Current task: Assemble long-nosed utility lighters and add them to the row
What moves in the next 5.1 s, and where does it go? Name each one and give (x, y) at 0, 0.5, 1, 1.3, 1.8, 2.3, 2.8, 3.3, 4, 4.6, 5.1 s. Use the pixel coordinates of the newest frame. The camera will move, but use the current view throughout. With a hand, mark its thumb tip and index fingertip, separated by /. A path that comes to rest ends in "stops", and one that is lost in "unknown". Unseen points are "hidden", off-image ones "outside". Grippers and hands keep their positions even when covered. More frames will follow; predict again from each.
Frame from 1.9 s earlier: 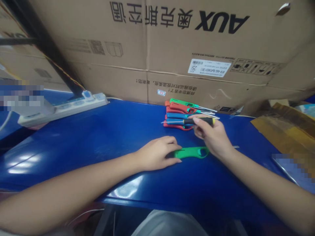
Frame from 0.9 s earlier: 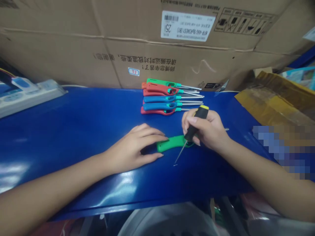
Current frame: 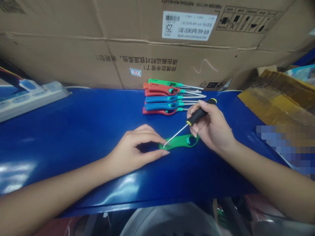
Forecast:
green utility lighter: (179, 142) (179, 142) (178, 142) (177, 142) (177, 142) (176, 142) (176, 143) (176, 143) (192, 138) stops
black and yellow screwdriver: (196, 117) (195, 117) (201, 122) (206, 124) (201, 121) (194, 118) (192, 120) (191, 121) (190, 113) (208, 115) (202, 114)
small silver screw: (164, 146) (164, 147) (167, 151) (168, 152) (170, 151) (164, 144) (165, 142) (165, 143) hidden hidden hidden
left hand: (168, 154)/(170, 146) (166, 150)/(169, 149) (168, 155)/(170, 156) (169, 157)/(171, 157) (170, 156)/(173, 154) (167, 157)/(170, 135) (165, 152)/(167, 143) (166, 153)/(167, 144) (183, 148)/(185, 141) stops
right hand: (198, 100)/(194, 115) (196, 101)/(192, 116) (203, 113)/(197, 112) (195, 129)/(212, 110) (189, 135)/(214, 92) (184, 129)/(204, 98) (184, 130)/(198, 103) (182, 133)/(196, 105) (190, 112)/(183, 94) (198, 118)/(193, 102) (201, 118)/(188, 96)

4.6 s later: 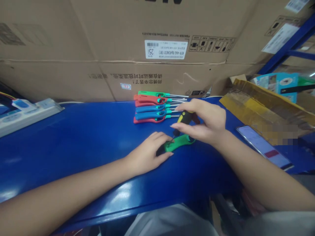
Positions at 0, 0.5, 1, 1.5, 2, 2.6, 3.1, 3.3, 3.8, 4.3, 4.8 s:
black and yellow screwdriver: (182, 121) (175, 122) (182, 123) (176, 120) (180, 122) (176, 126) (179, 125) (181, 122) (176, 121) (178, 124) (175, 128)
right hand: (174, 125)/(169, 112) (176, 125)/(163, 108) (172, 128)/(167, 112) (178, 119)/(165, 105) (173, 127)/(168, 112) (176, 125)/(165, 114) (176, 123)/(166, 109) (175, 123)/(168, 109) (179, 114)/(165, 108) (174, 127)/(166, 117) (175, 132)/(161, 119)

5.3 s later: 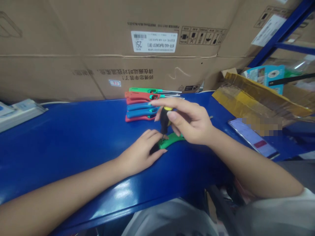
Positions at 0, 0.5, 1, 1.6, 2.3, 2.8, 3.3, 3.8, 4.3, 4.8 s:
green utility lighter: (173, 138) (172, 139) (173, 139) (173, 139) (174, 139) (176, 137) (172, 137) (164, 130) (151, 92) (147, 90)
black and yellow screwdriver: (165, 120) (175, 122) (166, 121) (172, 119) hidden (206, 86) (198, 103) (203, 104) stops
left hand: (167, 150)/(169, 141) (166, 150)/(169, 141) (167, 150)/(168, 142) (166, 149)/(169, 140) (166, 150)/(169, 141) (162, 150)/(169, 140) (162, 149)/(168, 138) (153, 131)/(155, 124) (139, 92)/(137, 90) (134, 92)/(138, 90)
right hand: (169, 116)/(153, 107) (165, 122)/(161, 115) (170, 118)/(152, 112) (162, 125)/(156, 111) (167, 113)/(158, 108) (205, 86)/(202, 88) (194, 106)/(189, 104) (194, 107)/(187, 104) (191, 108)/(188, 104) (190, 109)/(187, 104)

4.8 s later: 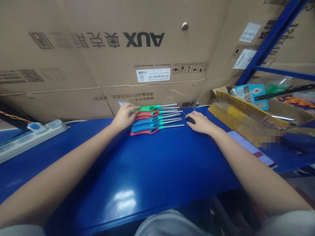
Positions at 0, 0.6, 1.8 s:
green utility lighter: (149, 108) (153, 111) (155, 123)
green utility lighter: (146, 110) (146, 110) (151, 117)
red utility lighter: (145, 115) (152, 116) (155, 131)
blue utility lighter: (145, 121) hidden (158, 137)
blue utility lighter: (145, 127) (153, 125) (152, 155)
red utility lighter: (144, 132) (144, 132) (152, 147)
left hand: (138, 111)/(141, 108) (155, 118)/(151, 107) (161, 140)/(150, 119)
right hand: (188, 122)/(185, 118) (180, 128)/(170, 116) (166, 155)/(162, 124)

